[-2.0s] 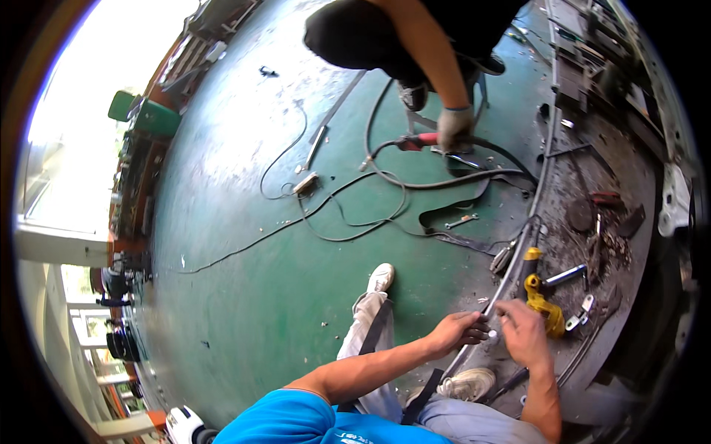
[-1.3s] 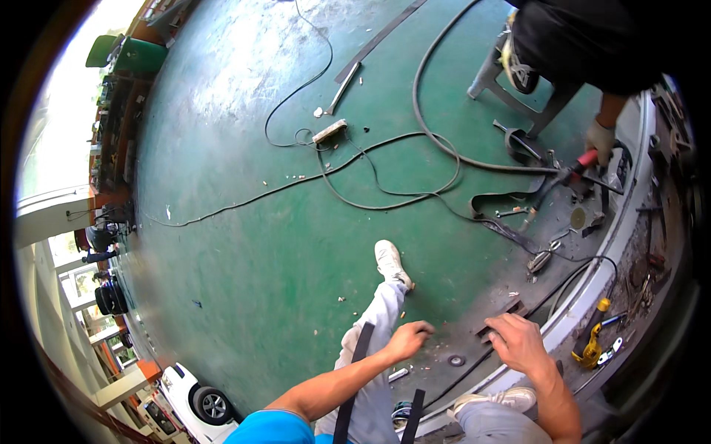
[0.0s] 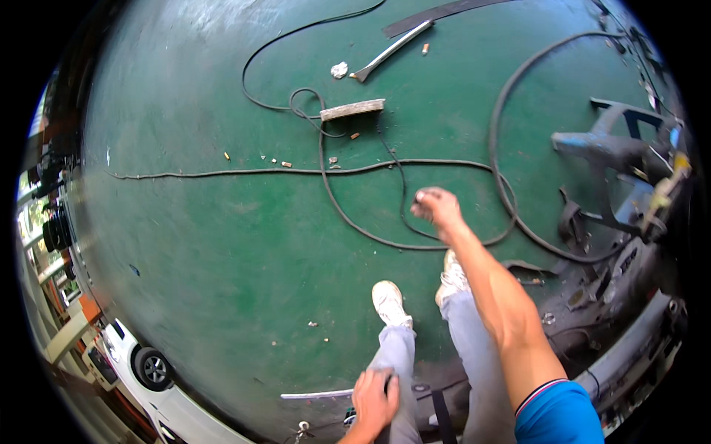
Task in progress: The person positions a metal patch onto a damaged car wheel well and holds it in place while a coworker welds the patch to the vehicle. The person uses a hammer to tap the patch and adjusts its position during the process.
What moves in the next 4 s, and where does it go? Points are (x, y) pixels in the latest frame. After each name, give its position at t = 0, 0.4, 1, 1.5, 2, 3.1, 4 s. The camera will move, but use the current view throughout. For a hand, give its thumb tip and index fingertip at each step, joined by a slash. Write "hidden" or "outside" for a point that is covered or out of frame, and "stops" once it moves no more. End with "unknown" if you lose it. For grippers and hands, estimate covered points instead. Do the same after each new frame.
small dark metal patch: (419, 199) (525, 409) hidden hidden hidden hidden hidden
left hand: (394, 379)/(390, 371) (485, 438)/(484, 408) unknown
right hand: (421, 194)/(419, 194) (530, 418)/(531, 390) unknown

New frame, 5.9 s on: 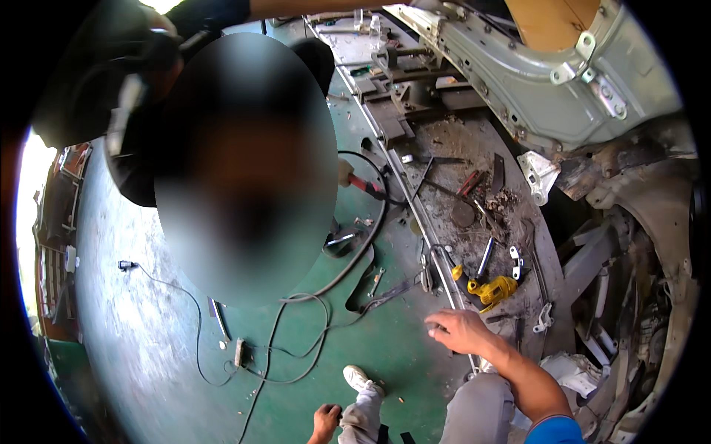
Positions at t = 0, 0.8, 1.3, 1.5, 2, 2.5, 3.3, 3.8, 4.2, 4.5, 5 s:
dark metal hammer: (355, 63) (355, 63) (355, 63) (355, 63) (376, 68) (364, 59) (468, 319) (563, 248) (585, 199) (589, 199) (584, 208)
left hand: (339, 404)/(342, 408) (303, 362)/(307, 371) (327, 399)/(330, 408) (331, 377)/(335, 386) (334, 284)/(336, 292) (352, 221)/(349, 225) (408, 313)/(433, 317) (562, 291)/(555, 275) (433, 342)/(428, 341) (387, 361)/(381, 361) (382, 359)/(377, 360)
right hand: (437, 329)/(435, 318) (386, 121)/(390, 112) (358, 81)/(362, 81) (352, 75)/(355, 74) (345, 71)/(349, 68) (338, 69)/(337, 66) (465, 391)/(469, 392) (587, 298)/(589, 281) (607, 242)/(615, 239) (606, 241)/(614, 242) (605, 240)/(614, 245)

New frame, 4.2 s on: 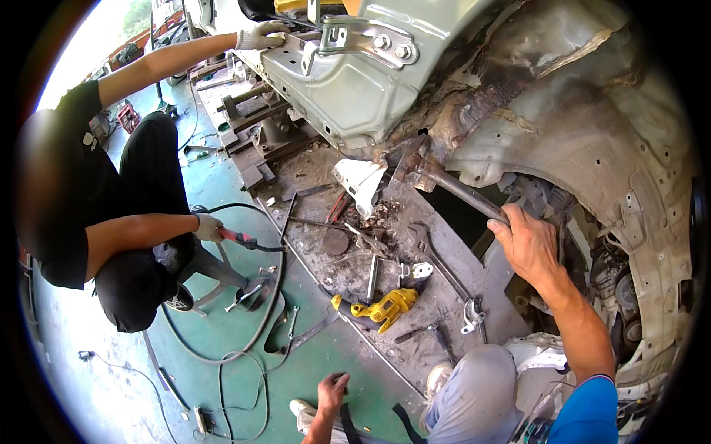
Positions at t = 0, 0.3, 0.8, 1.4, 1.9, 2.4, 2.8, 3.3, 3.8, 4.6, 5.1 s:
dark metal hammer: (450, 183) (458, 180) (453, 194) (441, 209) (464, 180) (462, 190) (383, 372) (375, 376) (373, 372) (431, 198) (430, 199)
left hand: (347, 376)/(345, 375) (316, 401)/(313, 402) stops
right hand: (492, 224)/(507, 215) (492, 224)/(509, 219) (485, 225)/(507, 224) (482, 233)/(502, 231) (497, 214)/(517, 218) (486, 231)/(509, 226) (464, 299)/(487, 266) (449, 305)/(481, 276) (447, 311)/(478, 278) (465, 245)/(488, 242) (473, 243)/(494, 239)

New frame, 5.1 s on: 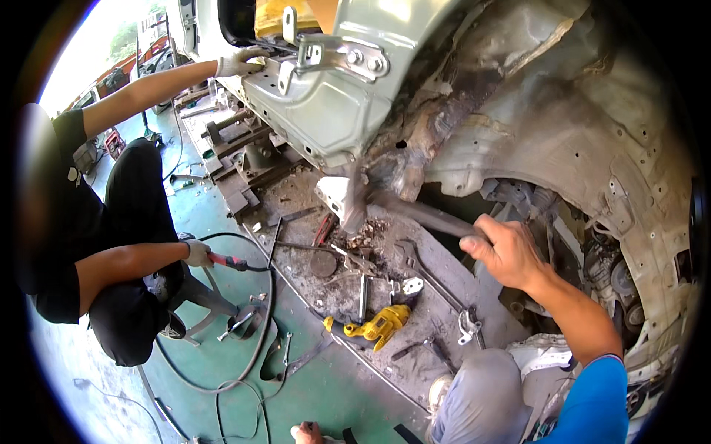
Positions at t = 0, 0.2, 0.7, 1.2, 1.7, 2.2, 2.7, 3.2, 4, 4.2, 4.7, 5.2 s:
small dark metal patch: hidden hidden hidden hidden hidden hidden hidden hidden (395, 162) (394, 158) (382, 163) (387, 180)
dark metal hammer: (413, 211) (388, 378) (422, 291) (448, 195) (430, 210) (414, 215) (432, 244) (439, 288) (437, 305) stops
left hand: (314, 422)/(313, 426) (315, 424)/(313, 428) (314, 424)/(312, 428) (315, 423)/(313, 425) (318, 425)/(316, 427) (318, 426)/(314, 428) (314, 431)/(310, 430) (324, 366)/(321, 356) (393, 166)/(385, 160) (393, 163)/(382, 156) (379, 168)/(368, 160) (388, 187)/(379, 179)
right hand: (460, 248)/(481, 243) (463, 286)/(485, 257) (474, 256)/(494, 239) (479, 231)/(501, 221) (472, 234)/(496, 228) (467, 250)/(491, 242) (473, 270)/(488, 267) (457, 313)/(461, 320) (444, 336)/(451, 325) (442, 342)/(448, 327) stops

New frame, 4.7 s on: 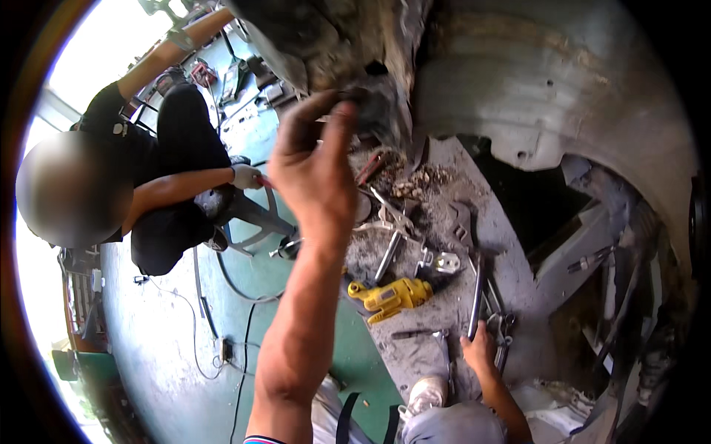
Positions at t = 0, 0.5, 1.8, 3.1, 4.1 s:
small dark metal patch: (358, 100) (362, 126) (383, 79) (388, 79) (389, 83)
dark metal hammer: (478, 294) (473, 296) (475, 293) (440, 176) (424, 141)
left hand: (348, 108)/(336, 96) (361, 138)/(349, 124) (371, 94)/(368, 74) (372, 87)/(356, 98) (375, 94)/(363, 109)
right hand: (461, 337)/(476, 324) (461, 339)/(476, 324) (459, 331)/(473, 324) (445, 223)/(445, 218) (439, 170)/(470, 165)

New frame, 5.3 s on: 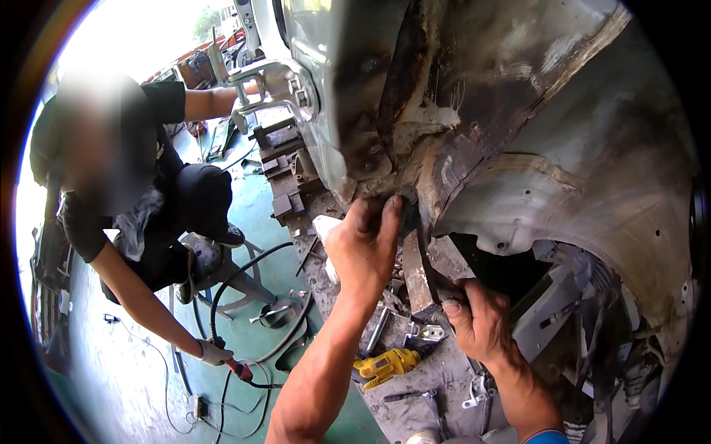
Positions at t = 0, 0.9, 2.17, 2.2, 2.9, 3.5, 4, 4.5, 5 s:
small dark metal patch: (407, 198) (360, 205) (364, 210) (364, 209) (363, 217) (359, 218) (358, 217) (358, 213) (356, 221)
dark metal hammer: (435, 283) (427, 240) (436, 246) (435, 250) (422, 271) (423, 239) (420, 270) (431, 238) (422, 247)
left hand: (393, 203)/(381, 213) (351, 207)/(352, 216) (351, 207)/(355, 215) (350, 206)/(354, 215) (346, 205)/(351, 214) (341, 207)/(349, 211) stops
right hand: (443, 303)/(456, 294) (439, 263)/(462, 250) (446, 268)/(482, 258) (443, 275)/(479, 263) (437, 278)/(475, 267) (430, 269)/(465, 263) (434, 277)/(470, 267) (436, 266)/(470, 258) (429, 271)/(465, 263)

